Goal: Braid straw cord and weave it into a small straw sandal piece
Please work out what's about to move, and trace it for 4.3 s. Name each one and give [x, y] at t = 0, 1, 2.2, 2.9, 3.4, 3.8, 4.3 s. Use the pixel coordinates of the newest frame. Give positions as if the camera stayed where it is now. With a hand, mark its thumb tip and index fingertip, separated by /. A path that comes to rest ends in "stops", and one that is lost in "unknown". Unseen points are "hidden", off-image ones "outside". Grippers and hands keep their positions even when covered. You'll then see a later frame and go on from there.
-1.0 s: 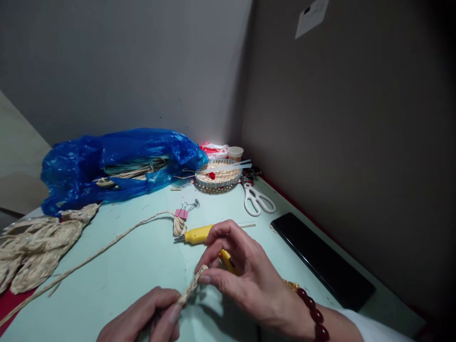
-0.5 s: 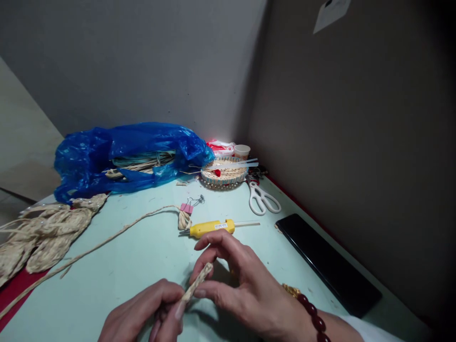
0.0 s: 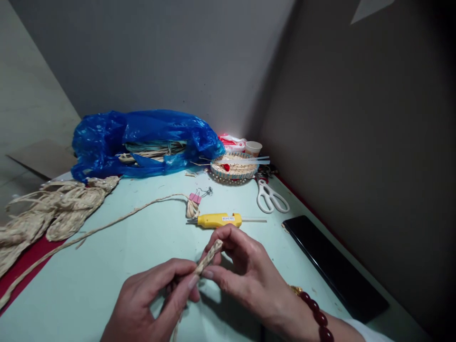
braided straw cord: [204, 262] [198, 281] [202, 284] [204, 277] [207, 281] [204, 276] [205, 271]
right hand: [198, 275]/[210, 254] [222, 295]/[200, 286] [202, 268]/[197, 274] [207, 256]/[205, 254] [211, 256]/[212, 275] [209, 254]/[210, 264] [200, 268]/[210, 279]

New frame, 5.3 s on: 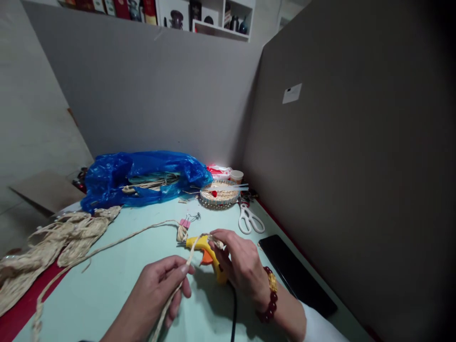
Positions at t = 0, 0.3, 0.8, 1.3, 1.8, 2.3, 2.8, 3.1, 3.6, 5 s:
braided straw cord: [192, 251] [195, 259] [193, 256] [189, 255] [191, 261] [192, 267] [190, 271] [193, 265] [192, 269] [196, 262]
left hand: [196, 260]/[193, 278] [202, 261]/[203, 283] [200, 271]/[209, 265] unknown
right hand: [215, 246]/[209, 242] [208, 270]/[198, 257] [202, 285]/[191, 267] [201, 286]/[187, 271] [197, 257]/[198, 250] [191, 261]/[197, 267] [189, 266]/[196, 265] [189, 266]/[198, 264] [192, 269]/[194, 271] [194, 258]/[195, 260]

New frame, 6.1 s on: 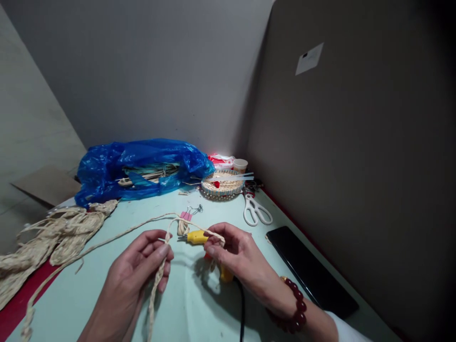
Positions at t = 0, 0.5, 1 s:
braided straw cord: [168, 237] [155, 235] [199, 265]
left hand: [174, 244]/[166, 234] [165, 240]/[163, 212] [193, 274]/[208, 258]
right hand: [202, 244]/[204, 239] [210, 238]/[202, 244] [200, 257]/[193, 246]

